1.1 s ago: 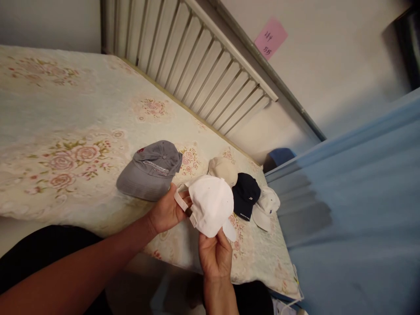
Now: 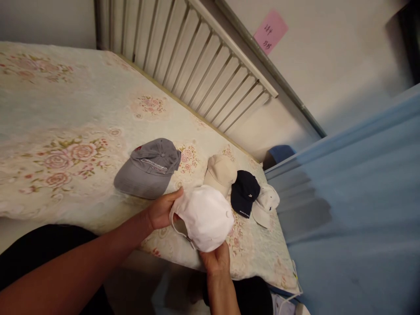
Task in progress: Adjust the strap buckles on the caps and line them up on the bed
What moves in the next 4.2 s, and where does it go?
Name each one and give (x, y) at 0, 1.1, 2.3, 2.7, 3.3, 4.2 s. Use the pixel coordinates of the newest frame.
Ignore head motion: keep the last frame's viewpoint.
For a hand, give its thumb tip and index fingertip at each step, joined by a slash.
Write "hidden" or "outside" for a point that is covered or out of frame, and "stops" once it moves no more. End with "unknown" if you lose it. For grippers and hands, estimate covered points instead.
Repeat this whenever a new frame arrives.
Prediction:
white CK cap: (203, 218) (199, 231) (196, 242) (196, 242) (193, 238) (190, 236)
left hand: (187, 191)/(198, 195) (191, 199)/(199, 204) (192, 208)/(204, 215) (191, 208)/(203, 218) (191, 201)/(198, 209) (190, 203)/(192, 206)
right hand: (218, 223)/(210, 215) (214, 230)/(204, 225) unknown

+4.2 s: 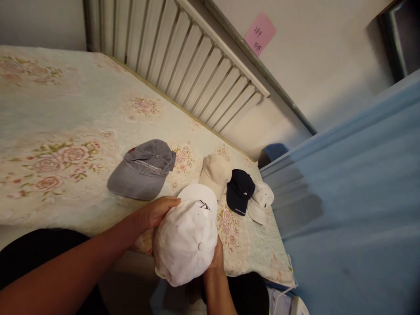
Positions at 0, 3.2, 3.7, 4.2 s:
white CK cap: (186, 235) (186, 264) (178, 264) (200, 190)
left hand: (184, 202)/(187, 206) (189, 214)/(191, 219) unknown
right hand: (213, 224)/(197, 221) (239, 220)/(247, 208) (231, 226)/(235, 213) (229, 228)/(225, 225)

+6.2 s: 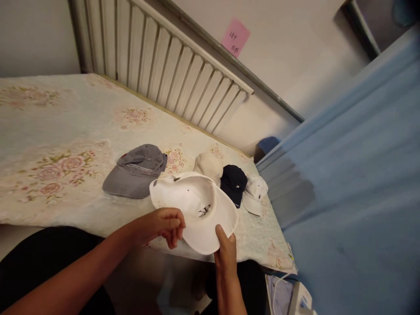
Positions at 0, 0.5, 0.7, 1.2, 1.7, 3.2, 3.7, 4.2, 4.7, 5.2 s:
white CK cap: (196, 208) (198, 228) (199, 233) (199, 232) (197, 231) (197, 232) (196, 233) (196, 234) (203, 233) (207, 220)
left hand: (183, 222)/(182, 228) (194, 226)/(192, 229) unknown
right hand: (220, 225)/(223, 215) (231, 236)/(227, 225) (231, 238)/(226, 229) (232, 238)/(228, 228) (231, 236)/(227, 228) (231, 237)/(226, 227) (230, 238)/(226, 228) (232, 239)/(227, 228) (238, 240)/(232, 230) (230, 256)/(224, 243)

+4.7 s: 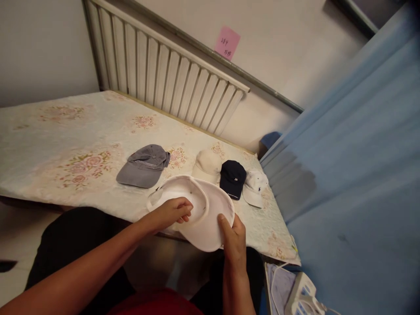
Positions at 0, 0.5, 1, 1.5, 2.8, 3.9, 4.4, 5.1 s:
white CK cap: (192, 210) (191, 195) (194, 207) (202, 208) (252, 207) (251, 211) stops
left hand: (193, 207)/(192, 210) (184, 200)/(196, 194) (178, 221)/(190, 212) (186, 214)/(193, 204) (246, 210)/(244, 208) (221, 211)/(218, 210) (193, 208)/(192, 208) (137, 192)/(138, 191)
right hand: (221, 215)/(218, 209) (211, 225)/(203, 212) (219, 220)/(215, 212) (221, 226)/(218, 217) (264, 222)/(264, 217) (273, 233)/(274, 229) (231, 228)/(227, 224) (218, 223)/(213, 219)

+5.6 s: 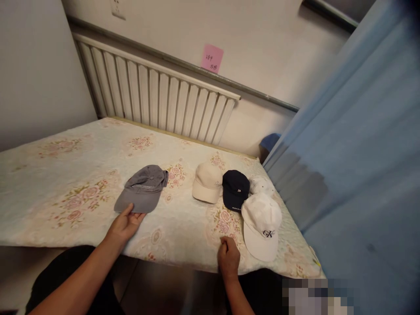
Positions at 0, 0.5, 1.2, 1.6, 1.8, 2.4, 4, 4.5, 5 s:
gray cap: (142, 190) (145, 197) (159, 213) (176, 217) (188, 213) (200, 224) (176, 246) (179, 246) (185, 241)
left hand: (134, 205)/(136, 199) (133, 213)/(135, 203) (152, 229)/(153, 215) (182, 240)/(185, 237) (200, 248)/(204, 243) (182, 226)/(180, 226) unknown
right hand: (226, 244)/(221, 240) (226, 244)/(220, 240) (216, 241)/(211, 238) (176, 262)/(183, 233) (192, 247)/(203, 226) (214, 247)/(212, 237) (197, 273)/(190, 240) (202, 267)/(195, 238) (209, 260)/(204, 238)

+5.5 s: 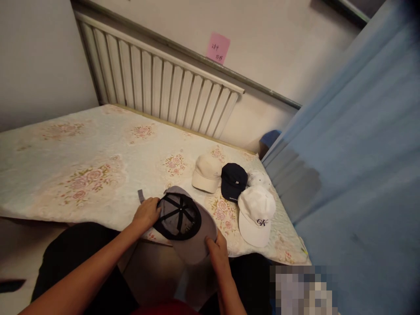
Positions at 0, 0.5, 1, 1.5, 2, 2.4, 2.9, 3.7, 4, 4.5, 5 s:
gray cap: (185, 223) (187, 223) (187, 222) (187, 220) (188, 221) (188, 220) (187, 219) (188, 215) stops
left hand: (160, 207)/(161, 204) (157, 205)/(161, 202) (151, 205)/(150, 201) (144, 202)/(142, 197) (147, 199)/(142, 194) (149, 194)/(149, 190) (157, 186)/(154, 187) (153, 182)/(153, 185) (156, 185)/(158, 181) (158, 187)/(158, 188) (158, 187)/(157, 188)
right hand: (209, 237)/(205, 224) (211, 235)/(210, 224) (213, 233)/(213, 227) (214, 227)/(215, 223) (214, 226)/(214, 223) (214, 226)/(214, 222) (214, 224)/(215, 220) (216, 222)/(219, 217) stops

